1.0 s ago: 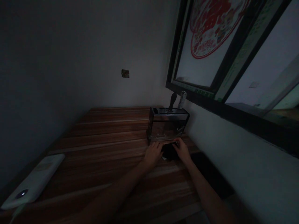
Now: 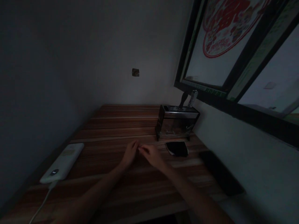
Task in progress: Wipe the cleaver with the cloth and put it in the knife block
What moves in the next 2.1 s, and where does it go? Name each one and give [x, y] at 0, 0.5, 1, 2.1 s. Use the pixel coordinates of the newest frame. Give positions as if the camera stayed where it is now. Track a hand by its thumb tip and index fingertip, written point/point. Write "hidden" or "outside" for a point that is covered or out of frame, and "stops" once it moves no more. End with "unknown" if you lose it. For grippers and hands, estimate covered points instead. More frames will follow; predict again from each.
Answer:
left hand: [138, 140]/[139, 147] [138, 144]/[139, 152] [139, 146]/[139, 153] [140, 148]/[140, 155]
right hand: [140, 149]/[141, 154] [138, 148]/[137, 160] [139, 148]/[138, 161] [138, 153]/[138, 164]

